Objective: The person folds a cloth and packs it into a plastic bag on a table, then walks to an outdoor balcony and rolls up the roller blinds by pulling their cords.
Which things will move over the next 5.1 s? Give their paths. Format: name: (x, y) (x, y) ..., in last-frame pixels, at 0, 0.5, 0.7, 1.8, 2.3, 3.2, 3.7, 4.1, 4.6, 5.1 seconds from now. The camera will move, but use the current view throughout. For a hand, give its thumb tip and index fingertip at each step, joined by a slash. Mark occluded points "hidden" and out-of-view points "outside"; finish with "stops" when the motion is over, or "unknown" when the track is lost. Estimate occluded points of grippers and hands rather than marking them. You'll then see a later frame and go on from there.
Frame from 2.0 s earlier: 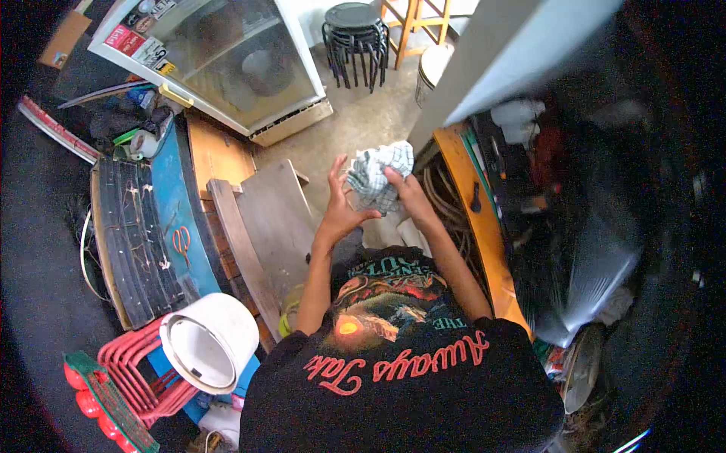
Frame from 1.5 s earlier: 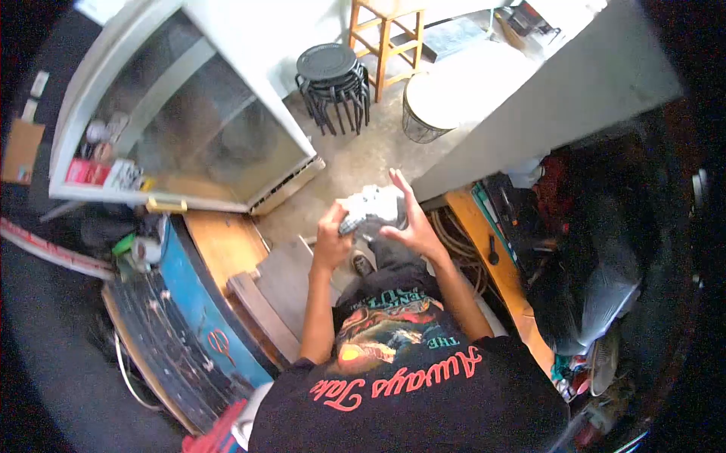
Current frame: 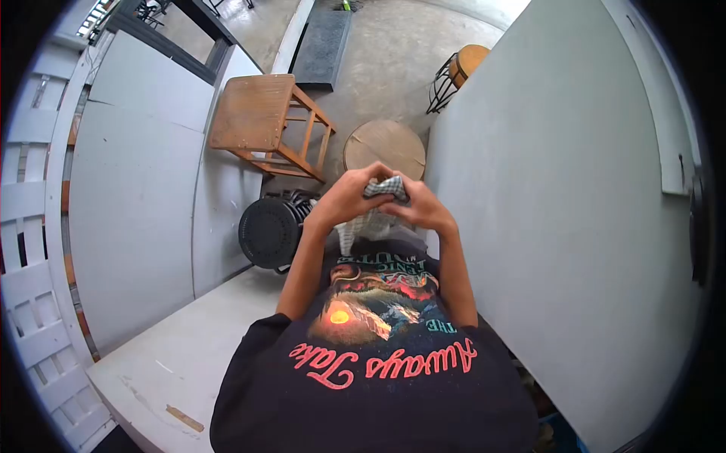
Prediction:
green and white checked cloth: (380, 202) (418, 133) (416, 125) (325, 2) (302, 4) outside outside outside outside outside
left hand: (387, 200)/(387, 179) (406, 135)/(398, 128) (412, 102)/(412, 100) outside outside (247, 1)/(249, 1) outside outside outside outside
right hand: (382, 213)/(381, 176) (437, 127)/(443, 119) (440, 113)/(441, 103) (351, 0)/outside (335, 12)/(327, 4) outside outside outside outside outside

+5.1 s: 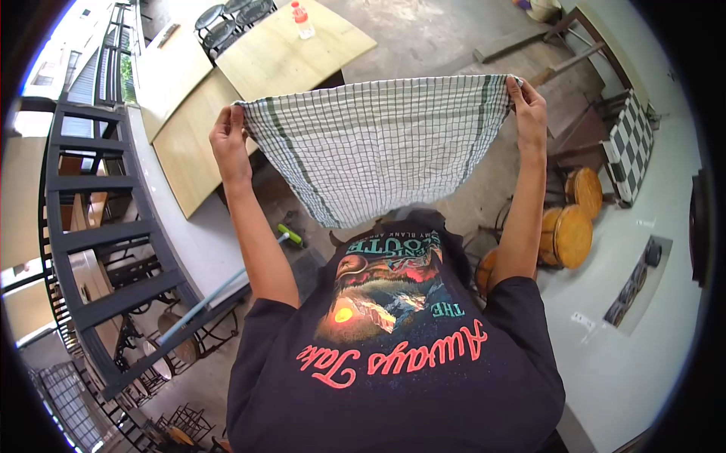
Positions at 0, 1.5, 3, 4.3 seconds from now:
green and white checked cloth: (372, 145) outside (253, 36) (266, 56)
left hand: (235, 105)/(244, 110) outside (259, 69)/(258, 66) (262, 82)/(259, 78)
right hand: (509, 77)/(501, 78) outside (299, 24)/(294, 26) (289, 42)/(290, 43)

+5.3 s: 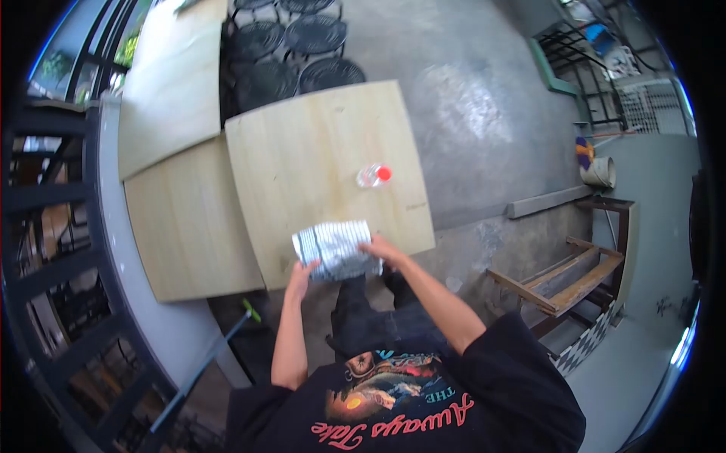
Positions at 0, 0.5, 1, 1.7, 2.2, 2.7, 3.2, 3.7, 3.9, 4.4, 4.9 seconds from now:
green and white checked cloth: (337, 249) (473, 254) (636, 231) (578, 45) (516, 18) outside outside outside outside outside outside
clear plastic bag of folded cloths: (187, 5) (187, 5) (187, 5) (187, 5) (187, 5) (187, 5) (187, 5) (187, 5) (187, 5) (198, 2) outside
left hand: (318, 261)/(317, 255) (456, 241)/(449, 236) (627, 203)/(632, 188) (552, 11)/(557, 15) (489, 1)/(486, 3) outside outside outside outside outside outside
right hand: (357, 247)/(356, 244) (496, 257)/(488, 250) (647, 243)/(652, 239) (599, 58)/(593, 50) (544, 13)/(527, 14) outside outside outside outside outside outside

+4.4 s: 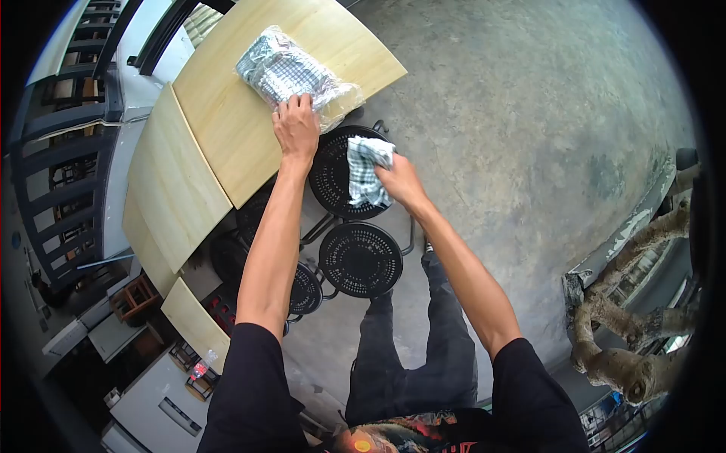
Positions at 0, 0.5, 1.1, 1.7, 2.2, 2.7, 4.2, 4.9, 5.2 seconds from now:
green and white checked cloth: (369, 170) (348, 139) (333, 119) (360, 144) (372, 167) (373, 134) (322, 134) (326, 123) (322, 120)
clear plastic bag of folded cloths: (293, 77) (298, 90) (315, 99) (345, 126) (344, 141) (343, 129) (329, 129) (329, 123) (316, 115)
left hand: (309, 113)/(304, 97) (328, 135)/(325, 126) (343, 152)/(341, 142) (339, 150)/(333, 142) unknown
right hand: (379, 167)/(377, 156) (338, 131)/(334, 127) (344, 99)/(329, 98) (361, 120)/(353, 128) (358, 174)/(365, 163) (384, 110)/(359, 114) (316, 130)/(328, 135) (330, 130)/(340, 122) (327, 141)/(337, 108)

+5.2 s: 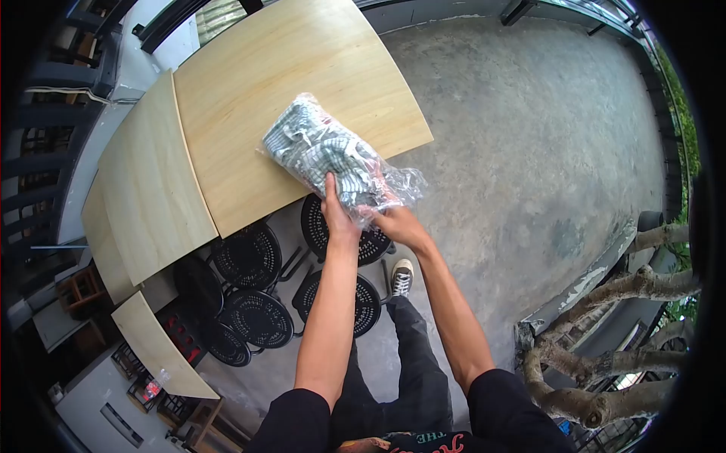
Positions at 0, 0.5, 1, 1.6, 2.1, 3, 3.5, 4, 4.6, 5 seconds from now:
green and white checked cloth: (346, 172) (324, 127) hidden hidden hidden hidden hidden hidden hidden hidden
clear plastic bag of folded cloths: (335, 161) (302, 132) stops
left hand: (328, 175)/(341, 167) (332, 279)/(344, 286) unknown
right hand: (361, 205)/(372, 168) (453, 300)/(446, 302) unknown

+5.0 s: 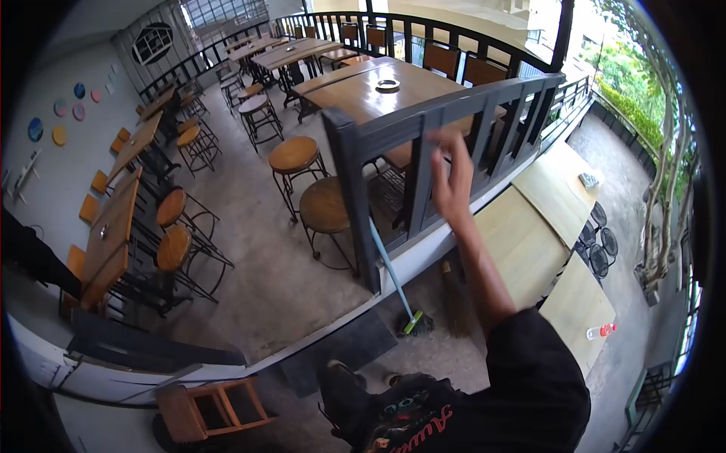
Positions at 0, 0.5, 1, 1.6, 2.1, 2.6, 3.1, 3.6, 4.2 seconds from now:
left hand: (342, 433)/(348, 435) (241, 369)/(245, 371) (245, 313)/(250, 325) (200, 254)/(205, 266) (182, 219)/(185, 225) (200, 141)/(202, 146) (237, 99)/(236, 104) (273, 78)/(270, 82) (322, 48)/(321, 51)
right hand: (435, 151)/(432, 137) (338, 83)/(329, 108) (329, 95)/(335, 106) (264, 236)/(277, 244) (278, 237)/(274, 249) (249, 159)/(249, 165) (269, 101)/(269, 106) (286, 100)/(285, 103) (331, 78)/(328, 81)

